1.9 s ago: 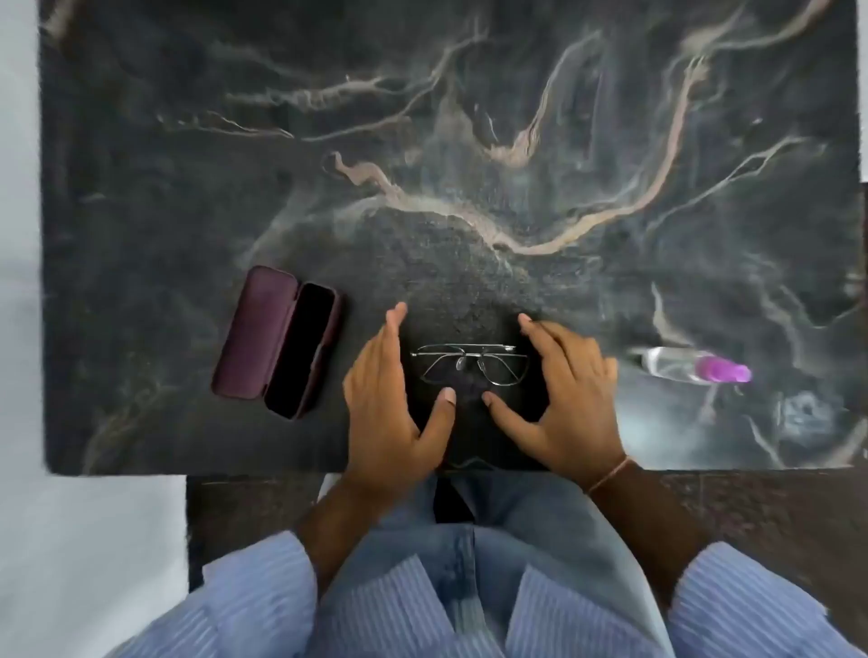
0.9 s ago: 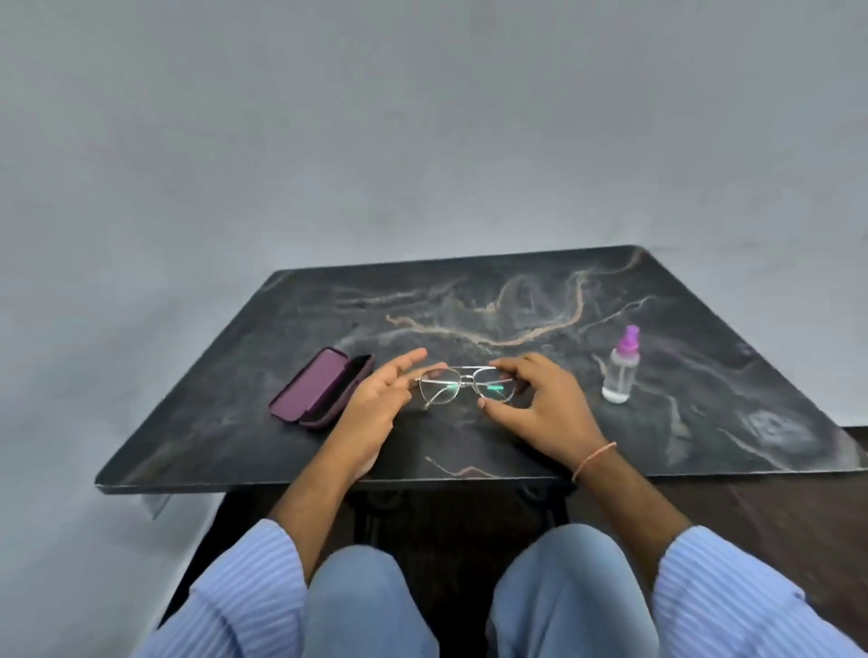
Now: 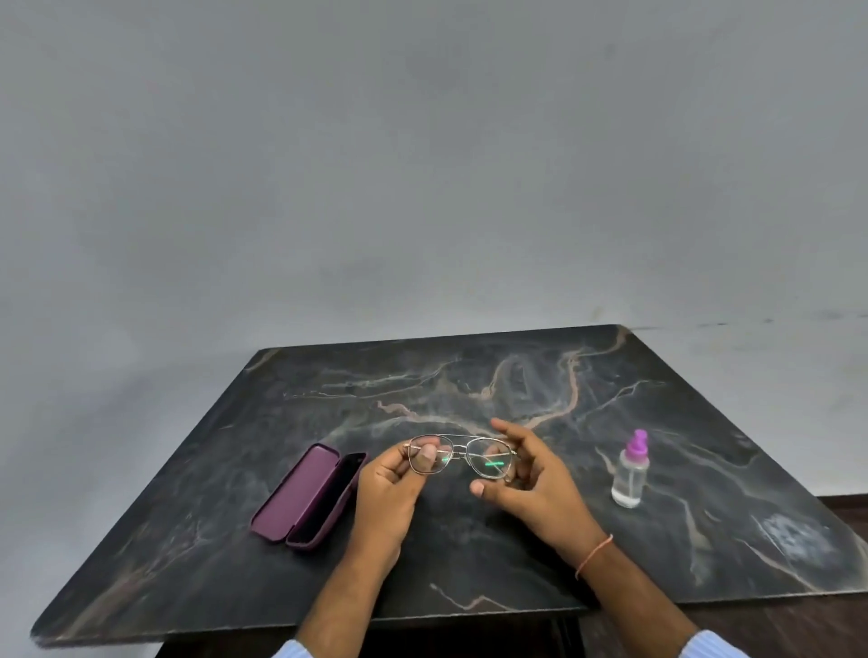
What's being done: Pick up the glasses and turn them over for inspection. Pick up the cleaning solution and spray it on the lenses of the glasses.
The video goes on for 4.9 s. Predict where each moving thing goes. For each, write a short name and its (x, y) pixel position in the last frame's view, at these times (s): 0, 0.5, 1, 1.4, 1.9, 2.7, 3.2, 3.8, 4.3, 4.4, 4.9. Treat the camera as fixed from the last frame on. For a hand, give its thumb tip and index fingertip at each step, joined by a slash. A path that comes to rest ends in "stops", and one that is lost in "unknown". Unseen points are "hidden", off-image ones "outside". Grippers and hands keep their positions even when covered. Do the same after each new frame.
metal-framed glasses: (461, 454) (452, 448) (438, 442) (433, 440) (427, 440) (441, 440) (448, 442) (481, 447) (476, 444) (470, 446) (441, 415)
left hand: (431, 450)/(436, 441) (422, 446)/(427, 439) (409, 446)/(415, 437) (405, 446)/(412, 437) (398, 440)/(396, 423) (405, 448)/(410, 421) (400, 455)/(415, 430) (419, 469)/(438, 482) (425, 460)/(437, 471) (419, 458)/(432, 469) (394, 441)/(414, 444)
right hand: (473, 489)/(489, 425) (456, 455)/(454, 446) (471, 453)/(470, 427) (491, 438)/(484, 417) (485, 440)/(480, 414) (500, 435)/(494, 411) (506, 431)/(499, 411) (518, 423)/(510, 409) (515, 424)/(511, 404) (512, 430)/(519, 397) (616, 479)/(657, 433)

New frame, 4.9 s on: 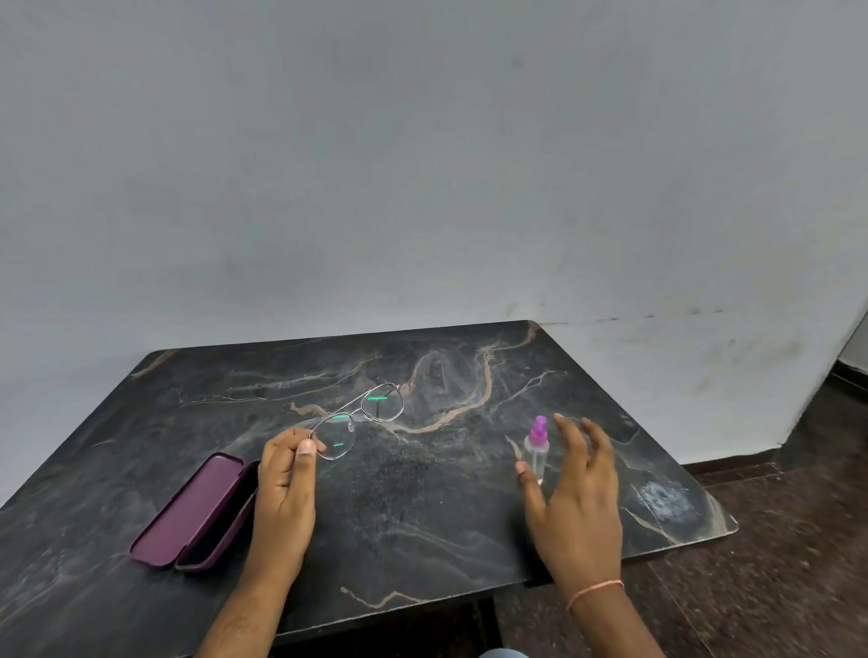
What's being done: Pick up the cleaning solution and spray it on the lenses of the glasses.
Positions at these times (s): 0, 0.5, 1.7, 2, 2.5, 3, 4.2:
metal-framed glasses: (357, 415) (359, 418) (371, 430) (364, 431) (365, 429) (364, 432) (362, 419)
clear spray bottle with purple cap: (536, 452) (523, 461) (423, 437) (418, 445) (414, 448) (385, 462) (484, 459)
right hand: (525, 466)/(559, 421) (525, 455)/(551, 402) (402, 446)/(405, 387) (403, 448)/(395, 401) (401, 447)/(392, 416) (379, 465)/(361, 424) (452, 472)/(487, 413)

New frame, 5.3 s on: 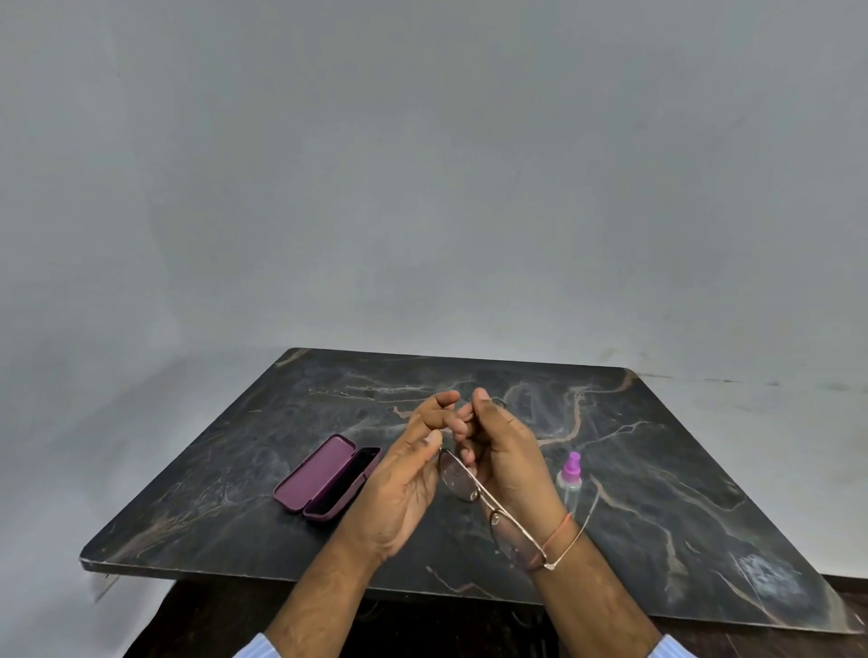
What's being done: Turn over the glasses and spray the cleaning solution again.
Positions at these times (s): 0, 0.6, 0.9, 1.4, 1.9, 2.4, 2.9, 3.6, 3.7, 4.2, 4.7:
metal-framed glasses: (486, 505) (490, 480) (483, 488) (487, 491) (484, 483) (437, 444) (452, 443) stops
clear spray bottle with purple cap: (570, 484) (570, 484) (570, 484) (570, 484) (570, 484) (570, 484) (570, 484) (561, 483) (555, 486) (505, 464) (485, 459)
left hand: (445, 429)/(468, 417) (558, 573)/(543, 517) (503, 536)/(501, 531) (513, 565)/(500, 552) (507, 545)/(502, 537) (415, 444)/(412, 445) (421, 443)/(423, 439) stops
right hand: (477, 392)/(459, 417) (510, 373)/(490, 406) (515, 385)/(494, 415) (525, 391)/(504, 423) (515, 384)/(501, 421) (501, 402)/(489, 434) (542, 494)/(584, 456) (571, 478)/(559, 440) (567, 481)/(551, 440) (502, 466)/(513, 421) (478, 464)/(477, 435)

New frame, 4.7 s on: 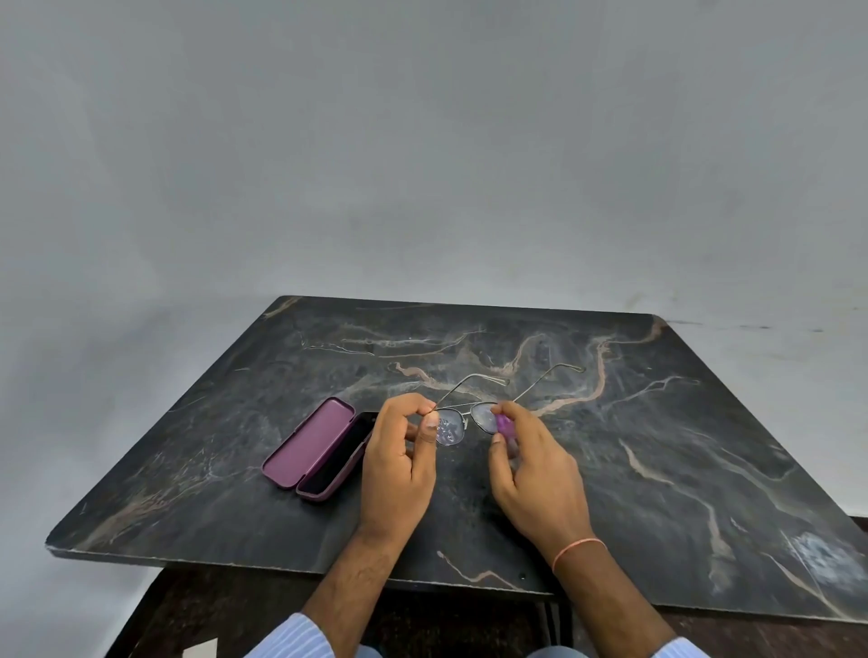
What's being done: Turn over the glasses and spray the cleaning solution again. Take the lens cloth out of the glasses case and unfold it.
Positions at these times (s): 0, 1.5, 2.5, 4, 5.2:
metal-framed glasses: (467, 417) (464, 417) (485, 448) (471, 452) (471, 452)
clear spray bottle with purple cap: (509, 442) (604, 451) (640, 460) stops
black lens cloth: (338, 454) (338, 454) (338, 454) hidden (322, 476)
left hand: (432, 416)/(434, 409) (431, 414)/(433, 410) (444, 439)/(448, 440) (411, 463)/(422, 435) (339, 487)/(318, 448)
right hand: (496, 437)/(494, 404) (581, 453)/(606, 411) (605, 414)/(552, 458) (557, 513)/(571, 487) (351, 452)/(360, 446)

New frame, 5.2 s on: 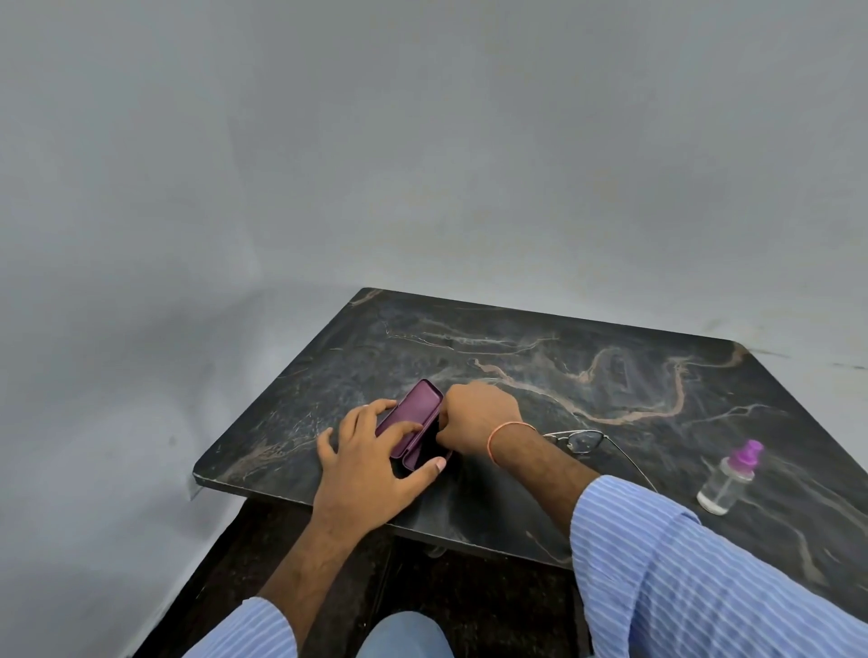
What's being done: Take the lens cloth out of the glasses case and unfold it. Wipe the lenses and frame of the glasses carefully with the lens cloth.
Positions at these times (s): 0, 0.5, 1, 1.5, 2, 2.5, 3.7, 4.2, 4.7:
black lens cloth: (431, 445) (486, 404) (602, 486) (621, 512) (607, 504) (604, 505) (601, 549) (614, 537) (669, 542)
left hand: (442, 458)/(417, 423) (428, 444)/(412, 418) (566, 489)/(579, 450) (587, 468)/(613, 493) (561, 480)/(585, 475) (583, 478)/(586, 439) (576, 500)/(589, 494) (577, 481)/(591, 459) (526, 465)/(533, 449)
right hand: (447, 430)/(456, 426) (508, 393)/(510, 398) (586, 468)/(590, 454) (609, 487)/(595, 434) (639, 495)/(637, 462) (615, 484)/(578, 505) (639, 549)/(609, 536) (606, 528)/(598, 510) (666, 531)/(647, 518)

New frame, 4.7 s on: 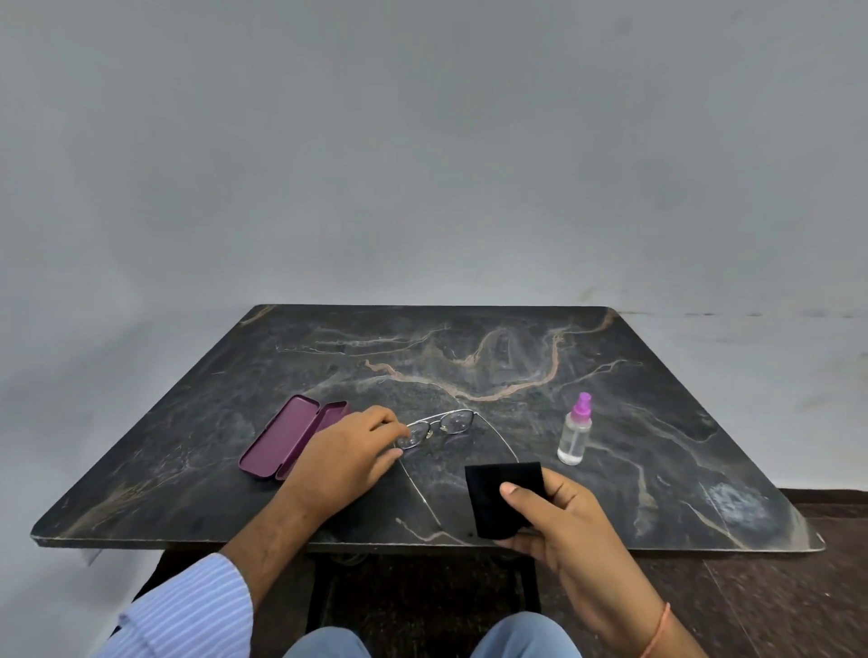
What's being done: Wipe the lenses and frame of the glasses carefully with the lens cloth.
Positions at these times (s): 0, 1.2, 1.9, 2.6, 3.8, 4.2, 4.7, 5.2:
metal-framed glasses: (435, 427) (451, 412) (425, 411) (413, 406) stops
black lens cloth: (502, 498) (473, 441) (464, 439) (458, 449) (464, 448) (478, 441) (466, 453) (452, 438)
left hand: (400, 453)/(406, 436) (391, 406)/(394, 408) (415, 464)/(402, 407) (408, 462)/(397, 414) (408, 458)/(395, 411) (407, 459)/(395, 413) stops
right hand: (506, 489)/(492, 480) (488, 414)/(471, 419) (473, 428)/(457, 427) (472, 425)/(447, 433) (472, 429)/(456, 429) (472, 429)/(468, 423) (470, 433)/(455, 433) (470, 435)/(452, 426)

